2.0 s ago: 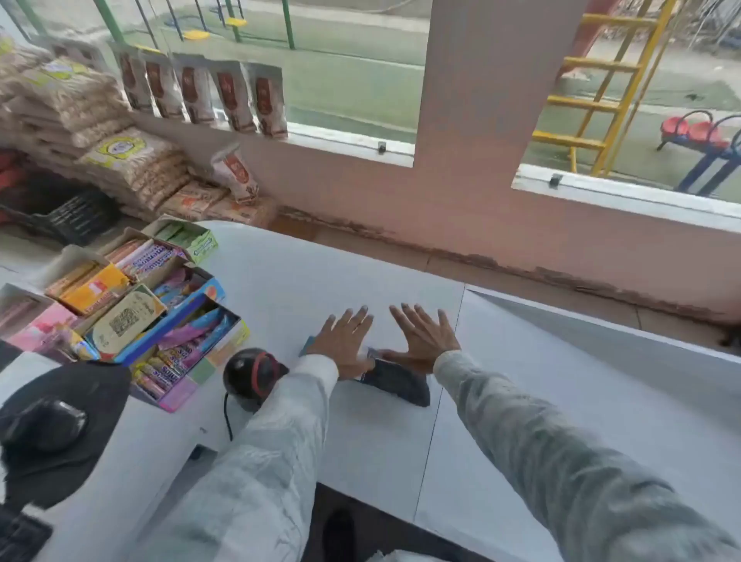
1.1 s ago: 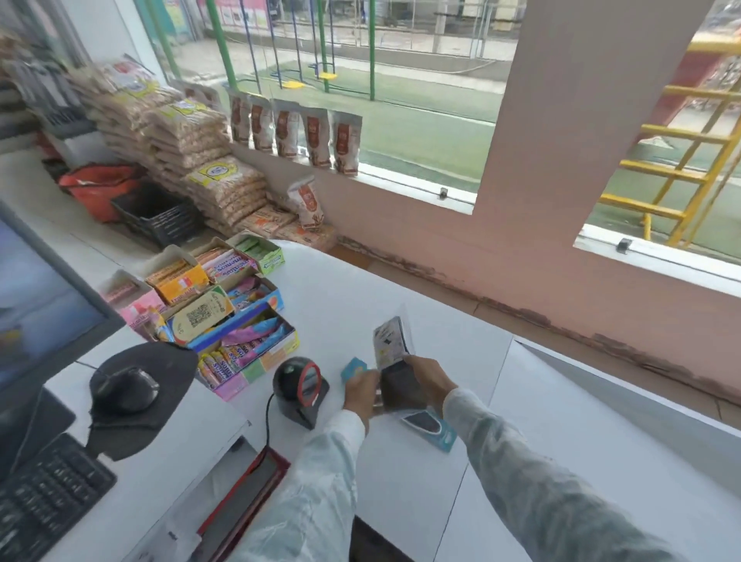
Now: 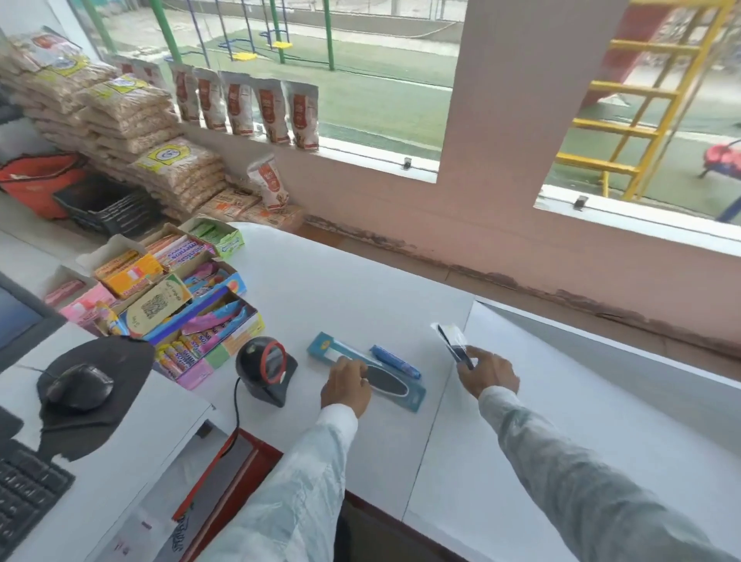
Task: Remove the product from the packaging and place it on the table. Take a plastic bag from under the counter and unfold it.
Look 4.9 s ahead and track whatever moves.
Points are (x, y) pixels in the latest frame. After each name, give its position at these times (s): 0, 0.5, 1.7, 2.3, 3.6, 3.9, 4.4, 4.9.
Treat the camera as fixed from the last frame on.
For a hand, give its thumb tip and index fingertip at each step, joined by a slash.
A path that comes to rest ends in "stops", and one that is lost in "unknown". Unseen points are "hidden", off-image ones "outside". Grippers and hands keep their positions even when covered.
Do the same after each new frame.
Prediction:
black item in clear packet: (459, 351) (486, 412) stops
foot file in teal package: (368, 372) (362, 356) (384, 351) (480, 379) stops
small blue tube: (396, 362) (396, 362) hidden (400, 365) (359, 385) (419, 393) (422, 400) (422, 400)
left hand: (359, 379)/(364, 370) (349, 389)/(355, 373) (348, 399)/(340, 395) (373, 366)/(389, 341) (353, 394)/(352, 386) (396, 390)/(409, 383) (372, 418)/(362, 384) outside
right hand: (463, 367)/(461, 354) (380, 394)/(371, 368) (379, 349)/(388, 332) (428, 380)/(424, 353) (374, 381)/(373, 371) (437, 396)/(430, 392) (394, 429)/(391, 395) outside/(182, 549)

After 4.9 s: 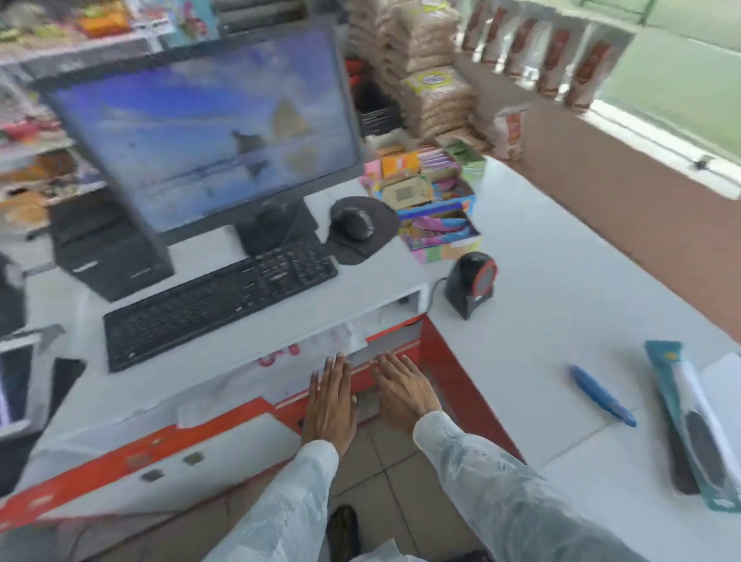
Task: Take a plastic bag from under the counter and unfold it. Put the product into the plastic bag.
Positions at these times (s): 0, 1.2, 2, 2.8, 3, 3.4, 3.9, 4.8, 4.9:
foot file in teal package: (695, 423) (695, 423) (695, 423) (695, 423) (695, 423) (695, 423) (695, 423) (691, 343) (645, 328)
small blue tube: (602, 395) (602, 395) (602, 395) (602, 395) (602, 395) (582, 386) (599, 305) stops
white plastic bag with red logo: (278, 369) (359, 411) (707, 330) (719, 242) (701, 231) (611, 267) (614, 275) (612, 282) (608, 274)
left hand: (342, 397)/(335, 363) (378, 366)/(380, 360) outside outside (725, 185)/(715, 192) (627, 260)/(623, 264) (622, 288)/(619, 290) (623, 278)/(617, 282) (622, 275)/(616, 277)
right hand: (379, 390)/(369, 360) (407, 344)/(406, 342) (697, 329)/(688, 339) (698, 281)/(692, 282) (658, 309)/(651, 314) (600, 411)/(594, 377) (609, 317)/(603, 316) (653, 366)/(680, 347) (626, 357)/(648, 337)

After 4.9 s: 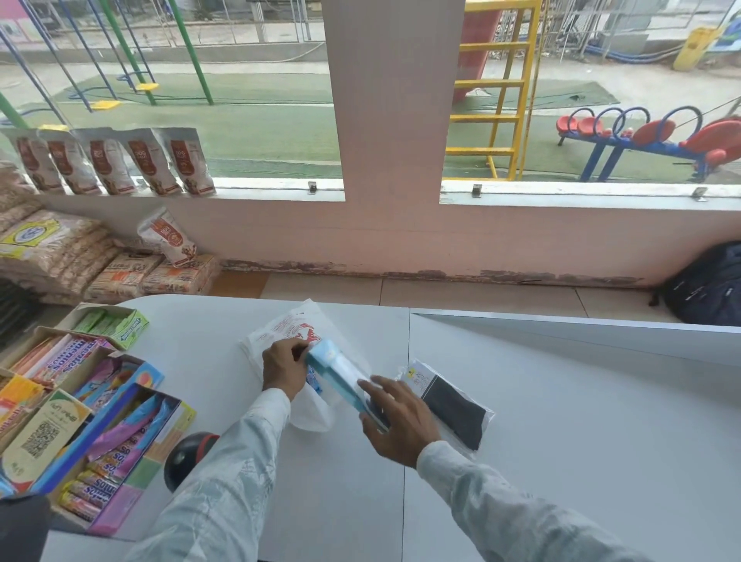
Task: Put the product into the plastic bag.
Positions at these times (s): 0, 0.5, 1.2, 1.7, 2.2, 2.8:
black item in clear packet: (448, 404) (448, 404) (441, 397) (351, 406) (340, 400) (328, 393)
foot file in teal package: (353, 388) (329, 398) (316, 382) (316, 382) hidden hidden
left hand: (311, 348)/(311, 351) (321, 357)/(320, 358) (318, 352)/(316, 350) (316, 352)/(312, 349) (316, 342)/(314, 339) (331, 415)/(307, 429)
right hand: (365, 415)/(363, 384) (340, 414)/(344, 399) (437, 423)/(428, 389) (365, 423)/(352, 401) (312, 355)/(312, 360) (351, 399)/(352, 398)

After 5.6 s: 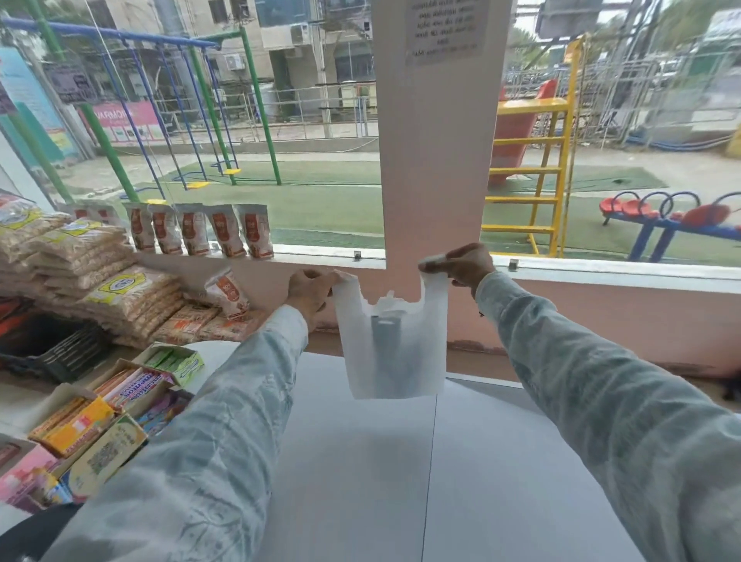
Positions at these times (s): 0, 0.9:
white plastic bag with red logo: (391, 342) (462, 464)
left hand: (344, 277)/(333, 272) (381, 408)/(386, 413)
right hand: (426, 264)/(439, 259) (434, 463)/(436, 467)

